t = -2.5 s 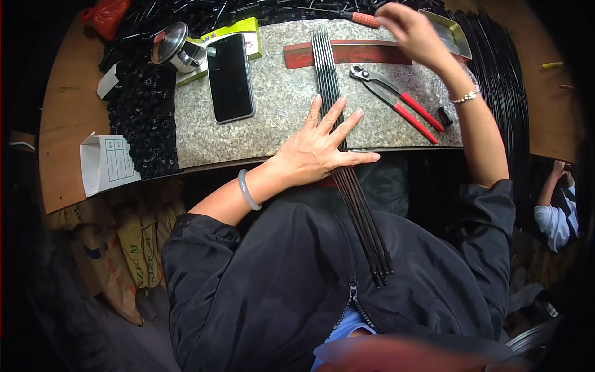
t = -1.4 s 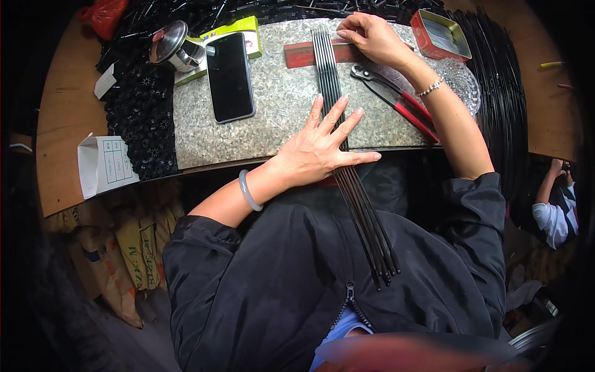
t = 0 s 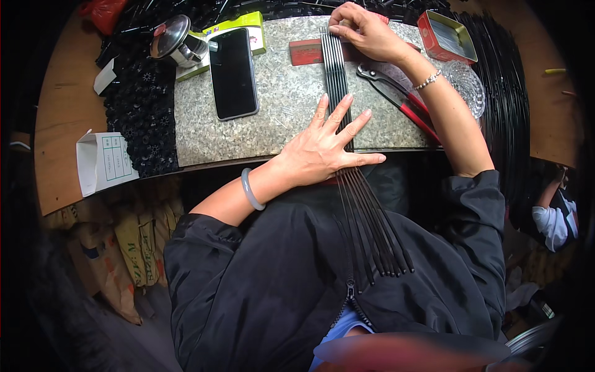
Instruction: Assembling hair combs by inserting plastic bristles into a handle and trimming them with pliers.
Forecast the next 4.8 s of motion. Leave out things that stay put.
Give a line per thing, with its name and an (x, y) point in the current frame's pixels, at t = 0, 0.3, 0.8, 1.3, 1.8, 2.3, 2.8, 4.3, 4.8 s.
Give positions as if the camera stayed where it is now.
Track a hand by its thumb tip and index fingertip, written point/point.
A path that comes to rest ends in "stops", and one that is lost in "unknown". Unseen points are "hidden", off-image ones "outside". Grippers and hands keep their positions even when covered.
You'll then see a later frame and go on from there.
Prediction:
bundle of black metal ribs: (349, 167) (348, 167) (348, 167) (348, 167) (348, 168) (348, 168) (345, 121) (364, 174) (362, 174)
thin silver wire: hidden (345, 32) (343, 36) (337, 36) (331, 33) (326, 34) (337, 36) (373, 85) (370, 88)
right hand: (334, 28)/(339, 23) (356, 21)/(362, 25) (351, 28)/(359, 32) (347, 27)/(350, 28) (348, 27)/(343, 20) (336, 24)/outside (439, 38)/(440, 34) (455, 212)/(458, 220) (434, 224)/(440, 219)

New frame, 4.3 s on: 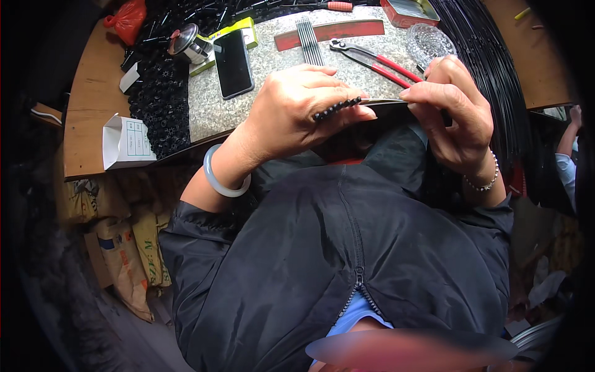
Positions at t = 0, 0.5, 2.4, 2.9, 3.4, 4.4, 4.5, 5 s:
bundle of black metal ribs: (321, 88) (321, 92) hidden (352, 126) (356, 207) (364, 186) stops
thin silver wire: (303, 22) (304, 26) hidden hidden (378, 107) (374, 93) (377, 92) (381, 94)
left hand: (358, 116)/(363, 98) (365, 136)/(361, 106) (377, 168)/(385, 123) (345, 31)/(379, 24) (328, 50)/(330, 35) (228, 11)/(224, 14) (233, 10)/(229, 13) outside
right hand: (412, 100)/(407, 92) (394, 113)/(388, 96) (326, 105)/(323, 86) (336, 144)/(325, 137) (363, 120)/(346, 139) (369, 104)/(348, 123) (370, 104)/(348, 121) (374, 104)/(353, 121)

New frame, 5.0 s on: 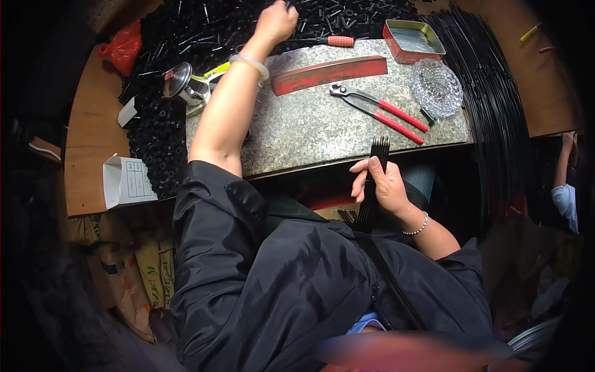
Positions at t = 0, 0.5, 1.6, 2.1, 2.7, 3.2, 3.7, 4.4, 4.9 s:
bundle of black metal ribs: (364, 237) (366, 240) (354, 255) (354, 255) (356, 251) stops
thin silver wire: (380, 143) (379, 146) (358, 164) (351, 166) (353, 161) (354, 165) (355, 162) (358, 163) (360, 163)
black plastic runner sleeve: hidden hidden (310, 160) (327, 155) (329, 151) (334, 156) (344, 160) (344, 155) (347, 156)
black plastic stepped cap: hidden hidden (289, 158) (296, 156) (299, 154) (305, 158) (299, 176) (306, 176) (312, 167)
left hand: (290, 6)/(282, 12) (295, 23)/(283, 23) (299, 160)/(320, 155) (316, 155)/(332, 136) (324, 152)/(336, 138) (333, 159)/(345, 152) (312, 170)/(337, 154) (346, 175)/(341, 151) (343, 175)/(347, 162)
right hand: (373, 157)/(352, 171) (371, 160)/(348, 173) (354, 189)/(344, 187) (350, 189)/(337, 185) (350, 186)/(336, 182) (352, 186)/(338, 184) (353, 188)/(338, 181) (359, 187)/(342, 185) (366, 182)/(339, 188)

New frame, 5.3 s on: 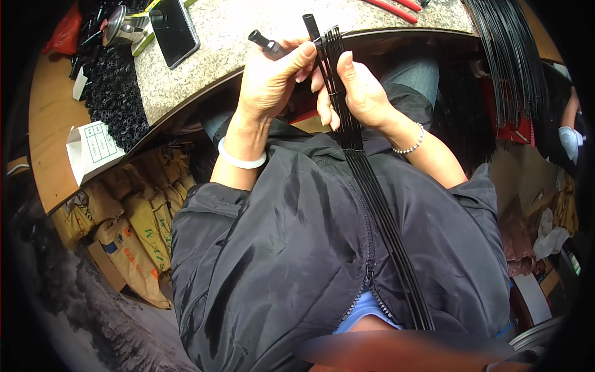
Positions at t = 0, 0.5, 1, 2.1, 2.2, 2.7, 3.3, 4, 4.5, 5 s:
thin silver wire: (325, 37) (320, 52) (314, 48) (311, 47) (311, 47) (307, 47) (303, 47) stops
black plastic stepped cap: (269, 46) (264, 47) (263, 47) (264, 49) (263, 49) (248, 20) (308, 12) stops
left hand: (308, 46)/(318, 45) (308, 50)/(312, 45) (305, 48)/(312, 44) (303, 52)/(310, 41) (303, 53)/(310, 42) (244, 5)/outside outside (295, 3)/outside outside (293, 4)/outside
right hand: (343, 51)/(316, 89) (342, 48)/(308, 98) (338, 48)/(310, 94) (342, 50)/(308, 97) (341, 50)/(308, 98) (338, 48)/(325, 95) stops

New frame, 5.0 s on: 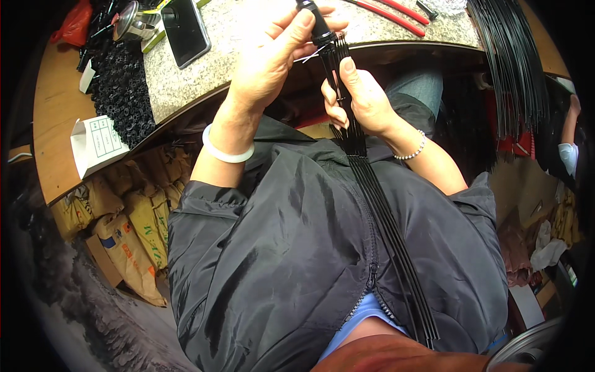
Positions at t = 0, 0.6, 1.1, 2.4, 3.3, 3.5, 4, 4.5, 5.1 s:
bundle of black metal ribs: (359, 160) (359, 161) (360, 161) (357, 164) (314, 78) (308, 81) (306, 79) (303, 75) (301, 75)
thin silver wire: (311, 56) (321, 59) (323, 57) (389, 61) hidden hidden hidden hidden hidden
thin silver wire: (429, 339) (427, 340) (429, 339) (455, 300) hidden hidden hidden hidden hidden
black plastic stepped cap: (316, 23) (316, 19) (319, 19) (365, 42) outside outside outside outside (279, 0)
left hand: (307, 14)/(323, 7) (318, 32)/(330, 25) (315, 32)/(325, 28) (345, 80)/(358, 57) (322, 15)/(315, 3) (298, 19)/outside (288, 18)/(288, 2) (275, 23)/(279, 0) (280, 24)/(273, 4)
right hand: (346, 58)/(330, 101) (351, 59)/(334, 105) (353, 58)/(335, 103) (376, 84)/(348, 122) (320, 36)/(299, 33) (316, 40)/(308, 35) (308, 44)/(300, 38) (302, 34)/(292, 35) (300, 37)/(291, 34)

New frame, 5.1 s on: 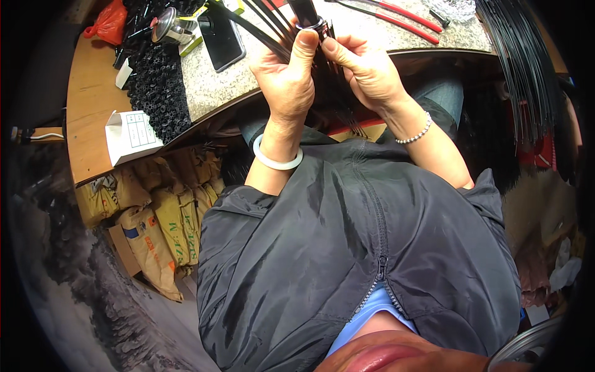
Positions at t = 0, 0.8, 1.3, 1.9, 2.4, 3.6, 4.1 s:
bundle of black metal ribs: (327, 79) (316, 65) (315, 56) (305, 50) (271, 54) (271, 59) (281, 61)
black plastic stepped cap: (305, 13) (307, 21) (306, 16) outside (238, 23) (245, 27) (261, 26)
left hand: (307, 33)/(300, 17) (312, 36)/(310, 25) (312, 39)/(314, 24) (255, 22)/(289, 1) (315, 27)/(324, 18) (303, 30)/(303, 23) (305, 30)/(307, 14)
right hand: (325, 46)/(317, 43) (325, 49)/(324, 48) (328, 37)/(333, 47) (306, 68)/(309, 51) (313, 93)/(317, 40) (362, 36)/(366, 25) (307, 63)/(311, 51)

